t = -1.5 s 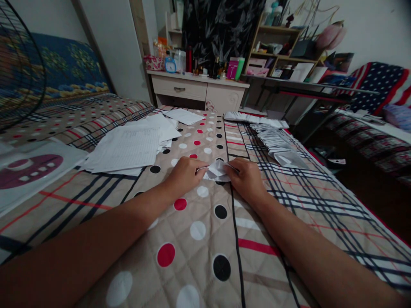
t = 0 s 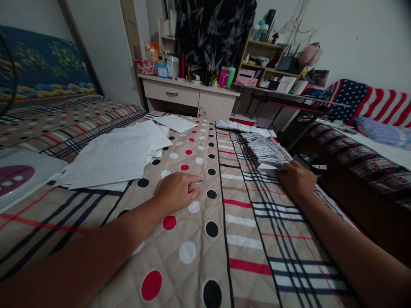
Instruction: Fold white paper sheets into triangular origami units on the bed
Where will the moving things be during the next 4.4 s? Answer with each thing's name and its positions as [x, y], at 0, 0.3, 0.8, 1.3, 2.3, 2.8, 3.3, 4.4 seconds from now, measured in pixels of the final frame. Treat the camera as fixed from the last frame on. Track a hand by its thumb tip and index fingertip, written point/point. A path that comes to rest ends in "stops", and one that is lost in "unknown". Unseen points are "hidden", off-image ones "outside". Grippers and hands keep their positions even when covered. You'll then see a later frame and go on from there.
white paper sheet with writing: [110, 161] [110, 161] [115, 151] [152, 169] [214, 200] [216, 196] [218, 172] [210, 183]
left hand: [201, 188]/[203, 181] [201, 189]/[205, 181] [142, 184]/[145, 162] [161, 197]/[166, 204] [194, 235]/[203, 231] [189, 206]/[184, 216] [192, 161]/[193, 169] [190, 170]/[189, 178]
right hand: [282, 169]/[283, 172] [283, 171]/[283, 169] [264, 187]/[265, 179] [230, 210]/[221, 190] [239, 228]/[228, 224] [236, 202]/[239, 210] [230, 179]/[241, 190] [232, 178]/[234, 184]

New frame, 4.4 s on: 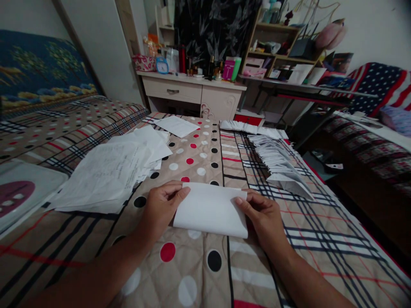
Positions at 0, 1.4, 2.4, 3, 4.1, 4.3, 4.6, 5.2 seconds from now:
right hand: [236, 198]/[238, 205] [243, 196]/[240, 201] [244, 198]/[247, 206] [245, 197]/[252, 204] [247, 194]/[251, 202] stops

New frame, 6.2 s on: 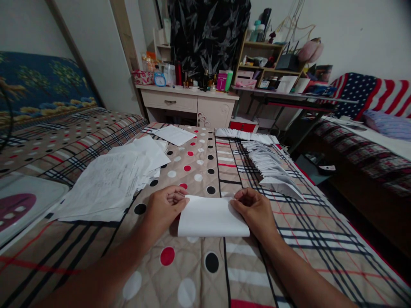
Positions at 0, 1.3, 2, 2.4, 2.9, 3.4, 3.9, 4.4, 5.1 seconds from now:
white paper sheet with writing: [213, 216] [212, 215] [211, 217] [213, 217] [211, 218] [210, 188] [203, 171] [208, 163] [224, 165]
left hand: [188, 199]/[187, 194] [196, 209]/[195, 201] [198, 237]/[195, 200] [187, 215]/[196, 204] [198, 236]/[196, 199] [185, 192]/[172, 168] [208, 191]/[205, 192] [216, 180]/[214, 185] [206, 179]/[209, 191]
right hand: [231, 200]/[236, 200] [231, 202]/[222, 202] [228, 202]/[221, 193] outside/[180, 223] [222, 252]/[232, 207] [224, 194]/[235, 181] [218, 179]/[226, 171] [217, 178]/[220, 191] [221, 179]/[221, 186]

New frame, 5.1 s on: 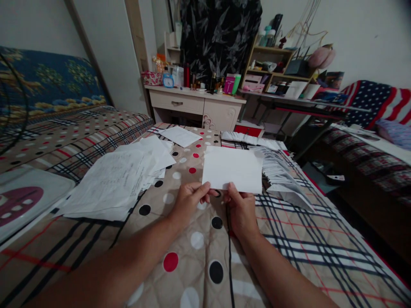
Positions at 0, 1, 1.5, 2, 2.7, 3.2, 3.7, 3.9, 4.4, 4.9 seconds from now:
white paper sheet with writing: [232, 169] [220, 186] [208, 178] [215, 187] [208, 189] [210, 182] [211, 180] [214, 182] [213, 188] [213, 187]
left hand: [213, 183]/[215, 195] [207, 179]/[205, 185] [200, 175]/[197, 179] [206, 182]/[202, 187] [201, 179]/[193, 167] [204, 191]/[206, 178] [210, 193]/[207, 193] [212, 197]/[208, 196] [209, 188]/[207, 188] [205, 184]/[203, 187]
right hand: [229, 183]/[228, 191] [229, 187]/[226, 184] [228, 188]/[234, 173] [228, 185]/[228, 182] [219, 192]/[215, 186] [222, 189]/[216, 184] [222, 188]/[221, 188] [224, 187]/[228, 193] [227, 186]/[227, 193] [231, 183]/[231, 187]

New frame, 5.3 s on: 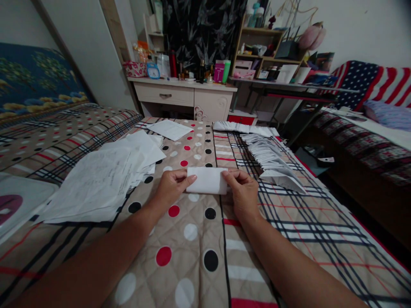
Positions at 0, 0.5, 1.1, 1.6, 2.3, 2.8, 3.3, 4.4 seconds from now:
white paper sheet with writing: [207, 181] [207, 181] [208, 181] [208, 180] [208, 183] [206, 190] [207, 191] [207, 170]
left hand: [198, 177]/[197, 181] [199, 177]/[198, 181] [199, 178]/[198, 181] [195, 173]/[193, 176] [195, 175]/[188, 180] [191, 181]/[196, 180] [197, 191]/[201, 186] [203, 184]/[201, 181]
right hand: [225, 172]/[226, 179] [225, 171]/[226, 178] [226, 171]/[228, 179] [227, 171]/[228, 179] [226, 172]/[232, 181] [220, 181]/[222, 182] [222, 183]/[220, 183] [240, 163]/[242, 168]

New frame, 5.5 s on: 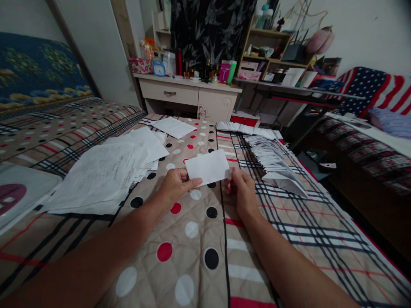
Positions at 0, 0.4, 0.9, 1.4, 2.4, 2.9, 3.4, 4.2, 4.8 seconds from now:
white paper sheet with writing: [208, 168] [204, 161] [198, 163] [213, 166] [195, 220] [205, 183] [204, 172] [210, 175] [204, 179]
left hand: [205, 180]/[202, 176] [202, 171]/[201, 174] [209, 183]/[208, 187] [188, 169]/[189, 174] [201, 190]/[202, 194] [189, 164]/[190, 164] [193, 171]/[200, 170] [201, 184]/[212, 181] [193, 195]/[206, 200]
right hand: [236, 168]/[231, 179] [216, 174]/[212, 186] [210, 180]/[213, 195] [223, 177]/[229, 192] [206, 191]/[212, 199] [224, 174]/[224, 179] [216, 180]/[217, 175] [213, 185]/[209, 184] [219, 183]/[214, 179]

